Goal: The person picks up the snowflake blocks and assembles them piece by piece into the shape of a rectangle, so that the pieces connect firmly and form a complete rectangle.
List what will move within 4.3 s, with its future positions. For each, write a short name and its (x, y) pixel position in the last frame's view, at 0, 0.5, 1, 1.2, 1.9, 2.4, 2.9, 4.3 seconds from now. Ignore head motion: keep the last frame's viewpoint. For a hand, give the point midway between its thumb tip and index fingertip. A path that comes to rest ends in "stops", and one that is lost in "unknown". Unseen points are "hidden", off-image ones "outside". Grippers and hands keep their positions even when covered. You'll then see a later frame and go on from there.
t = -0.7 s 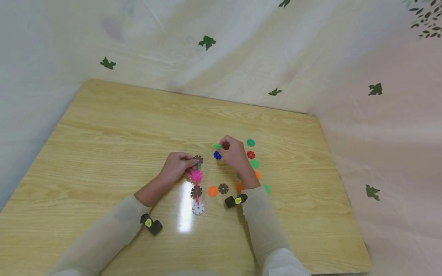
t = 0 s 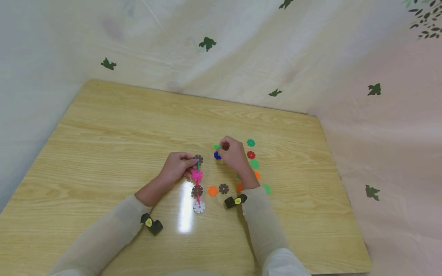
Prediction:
light green snowflake block: (218, 146) (217, 148) (214, 147) (215, 147) (210, 153) (205, 157) stops
right hand: (219, 148) (218, 149) (215, 148) (215, 148) (209, 153) (207, 159) (205, 158) (219, 155)

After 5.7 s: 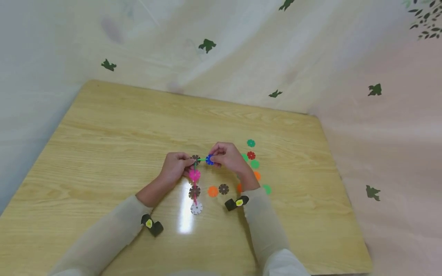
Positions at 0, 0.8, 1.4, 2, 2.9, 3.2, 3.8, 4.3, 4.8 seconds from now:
red snowflake block: hidden (234, 154) (234, 157) (221, 157) (218, 158) stops
light green snowflake block: (245, 157) hidden hidden hidden hidden hidden (238, 158) (223, 154) (221, 155)
right hand: (211, 158) (234, 155) (235, 159) (220, 160) (216, 160) (217, 158) (239, 159) (225, 152) (222, 152)

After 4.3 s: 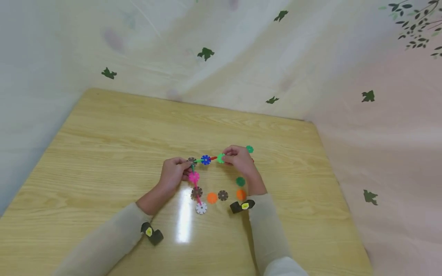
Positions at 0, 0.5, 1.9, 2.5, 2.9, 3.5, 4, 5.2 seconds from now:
multicolored snowflake block chain: (195, 185) (195, 187) (209, 203) stops
light green snowflake block: (199, 161) (200, 162) (193, 195) stops
blue snowflake block: (206, 159) (206, 161) (195, 186) stops
red snowflake block: (213, 158) (214, 160) (197, 178) stops
light green snowflake block: (221, 158) (219, 159) (199, 171) (198, 171) (198, 172) (198, 171) stops
orange snowflake block: (212, 198) (212, 198) (212, 198) (214, 189) (212, 180) (209, 168) (206, 171) (204, 170)
left hand: (193, 164) (193, 165) (199, 169) stops
right hand: (223, 156) (220, 156) (203, 163) (215, 180) (216, 181) (210, 173) (206, 175) (203, 173)

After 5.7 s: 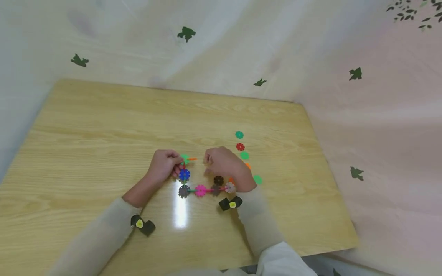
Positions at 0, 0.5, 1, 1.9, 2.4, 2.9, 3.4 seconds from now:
brown snowflake block: (219, 180) (219, 180) (209, 160) (201, 157) stops
right hand: (204, 168) (213, 171) (209, 162) (201, 155) (200, 156) (213, 149) (238, 148)

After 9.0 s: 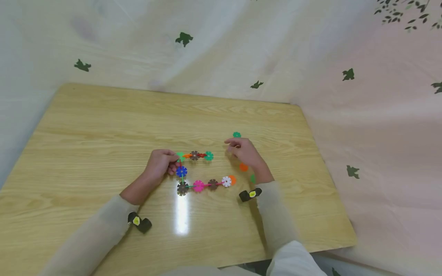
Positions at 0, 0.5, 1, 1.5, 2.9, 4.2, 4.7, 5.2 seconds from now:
light green snowflake block: (243, 157) (243, 157) (239, 156) (220, 158) (218, 160) stops
right hand: (226, 146) (241, 157) (235, 157) (218, 162) (215, 163) stops

